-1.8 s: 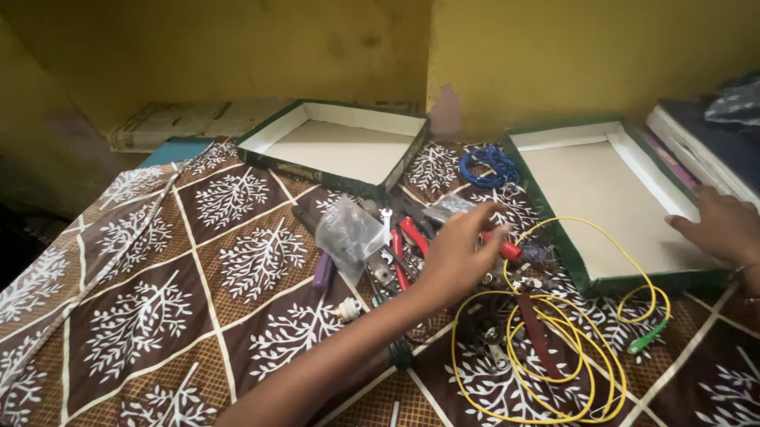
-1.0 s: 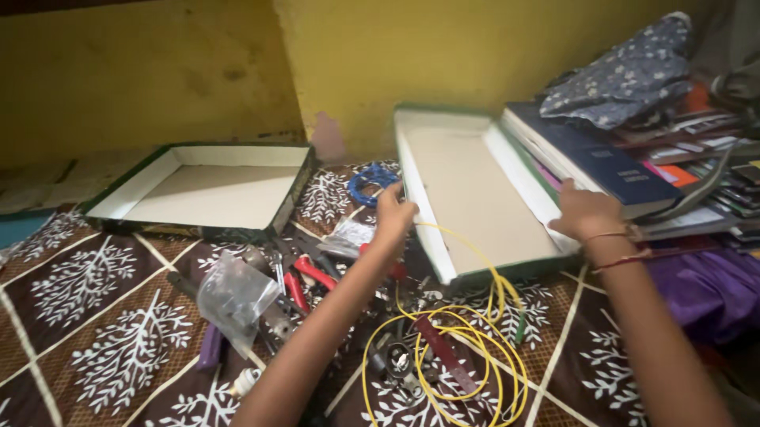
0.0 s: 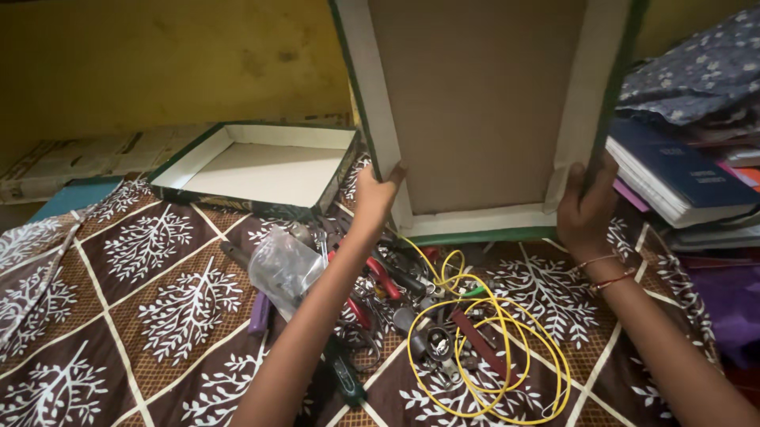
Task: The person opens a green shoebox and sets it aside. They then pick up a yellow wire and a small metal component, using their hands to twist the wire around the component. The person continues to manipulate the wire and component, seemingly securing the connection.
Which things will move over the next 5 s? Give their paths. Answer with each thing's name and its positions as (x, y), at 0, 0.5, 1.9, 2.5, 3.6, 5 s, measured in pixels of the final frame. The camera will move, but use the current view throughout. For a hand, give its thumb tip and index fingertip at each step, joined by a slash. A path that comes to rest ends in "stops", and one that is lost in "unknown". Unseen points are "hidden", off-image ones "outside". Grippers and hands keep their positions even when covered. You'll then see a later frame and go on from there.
green shoebox lid: (477, 101) (506, 98) (488, 236) (456, 229) (526, 196) (540, 144)
yellow cable with green connector: (484, 344) (484, 344) (484, 344) (484, 344) (460, 350) (479, 349)
left hand: (404, 166)/(400, 161) (395, 167)/(391, 168) (357, 188)/(356, 169) (368, 160)/(377, 165) (351, 169)/(343, 167) (398, 153)/(400, 150)
right hand: (574, 164)/(594, 146) (545, 186)/(546, 173) (540, 173)/(536, 154) (511, 203)/(516, 174) (583, 168)/(567, 180) (596, 135)/(641, 62)

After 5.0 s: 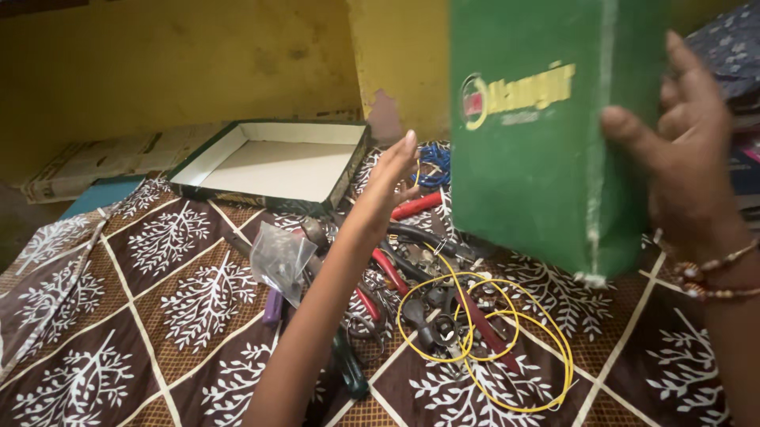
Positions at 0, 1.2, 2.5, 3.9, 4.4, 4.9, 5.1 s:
green shoebox lid: (549, 130) (391, 215) (402, 205) outside (26, 336) (24, 322) outside
left hand: (405, 144)/(409, 141) (310, 172)/(292, 180) (286, 153)/(297, 145) (114, 337)/(129, 295) (151, 396)/(148, 365) (121, 382)/(125, 374) (147, 375)/(154, 321)
right hand: (606, 119)/(657, 41) (466, 258)/(475, 265) (506, 153)/(492, 125) (231, 372)/(200, 325) (200, 339)/(186, 306) (239, 325)/(193, 286) (291, 204)/(270, 171)

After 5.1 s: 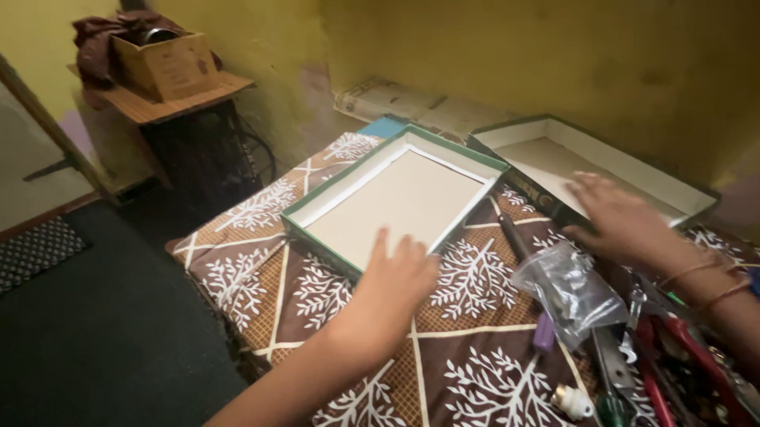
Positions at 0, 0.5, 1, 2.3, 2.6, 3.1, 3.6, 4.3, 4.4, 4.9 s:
green shoebox lid: (395, 202) (395, 202) (395, 202) (384, 220) (372, 199) (337, 121) (436, 180) (417, 181) (411, 183) (414, 192)
dark green shoebox base: (588, 176) (623, 193) (526, 185) (479, 158) (499, 174) (516, 184) (499, 234) (493, 239) stops
thin metal nail: hidden hidden hidden hidden hidden hidden (439, 156) (439, 156) (347, 202) hidden
left hand: (398, 303)/(425, 264) (526, 238)/(573, 208) (466, 225)/(458, 220) (427, 306)/(401, 265) (387, 245)/(368, 252) (379, 165)/(366, 185) (447, 241)/(429, 252) (431, 295)/(429, 272) (429, 296)/(427, 278) (440, 298)/(441, 253)
right hand: (568, 228)/(566, 185) (619, 271)/(628, 254) (611, 299)/(597, 277) (536, 255)/(537, 232) (547, 251)/(559, 235) (514, 264)/(518, 251) (472, 321)/(456, 307) (383, 204)/(366, 192) (362, 203)/(352, 202) (384, 198)/(384, 190)

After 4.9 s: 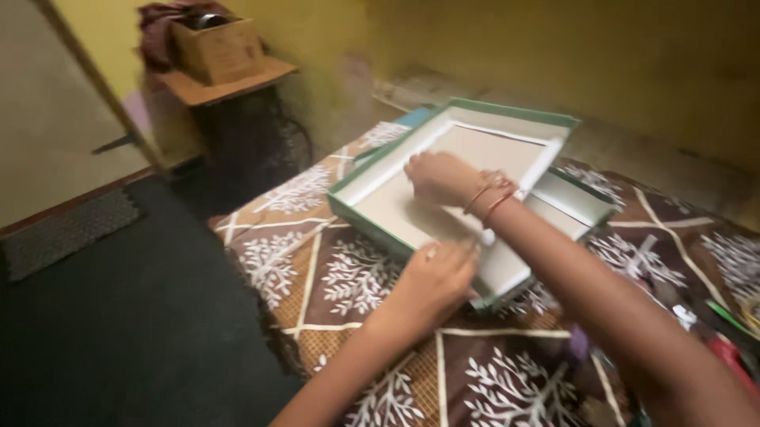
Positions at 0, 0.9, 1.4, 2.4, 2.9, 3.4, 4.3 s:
green shoebox lid: (457, 180) outside stops
left hand: (474, 292)/(478, 247) outside outside outside outside outside outside
right hand: (420, 188)/(420, 179) outside outside outside outside outside outside

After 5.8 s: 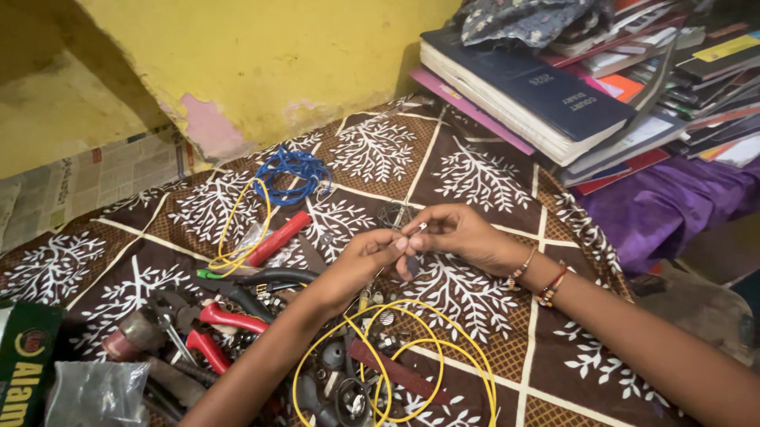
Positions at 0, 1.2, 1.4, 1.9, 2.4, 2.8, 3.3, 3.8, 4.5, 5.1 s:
small round purple piece: (411, 266) hidden hidden hidden (383, 270) stops
small metal component with thin wire: (413, 235) (334, 291) (338, 288) (338, 295) (337, 294) (334, 297) (335, 306) (343, 284) (336, 300) (338, 305)
left hand: (404, 243)/(412, 255) (324, 302)/(342, 313) (322, 300)/(342, 307) (328, 304)/(348, 307) (325, 301)/(346, 308) (319, 304)/(343, 306) (331, 317)/(349, 323) (326, 305)/(349, 304) (333, 307)/(349, 312) (333, 309)/(349, 316)
right hand: (415, 242)/(403, 234) (341, 284)/(338, 285) (351, 281)/(348, 283) (358, 301)/(347, 291) (358, 301)/(328, 284) (360, 287)/(336, 277) (348, 317)/(335, 304) (362, 270)/(359, 268) (349, 310)/(334, 293) (345, 326)/(332, 297)

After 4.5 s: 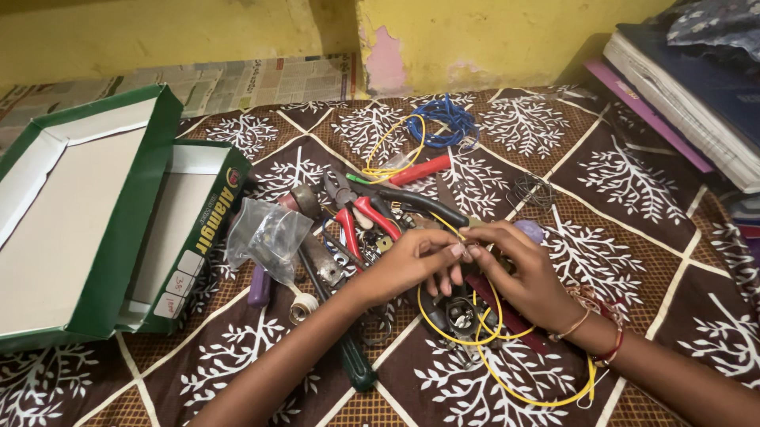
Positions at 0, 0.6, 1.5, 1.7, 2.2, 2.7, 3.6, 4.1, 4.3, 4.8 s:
left hand: (458, 250)/(466, 262) (459, 251)/(466, 265) (456, 244)/(468, 252) (459, 246)/(466, 261) (460, 255)/(470, 257) (464, 262)/(473, 259) (463, 265)/(471, 264) stops

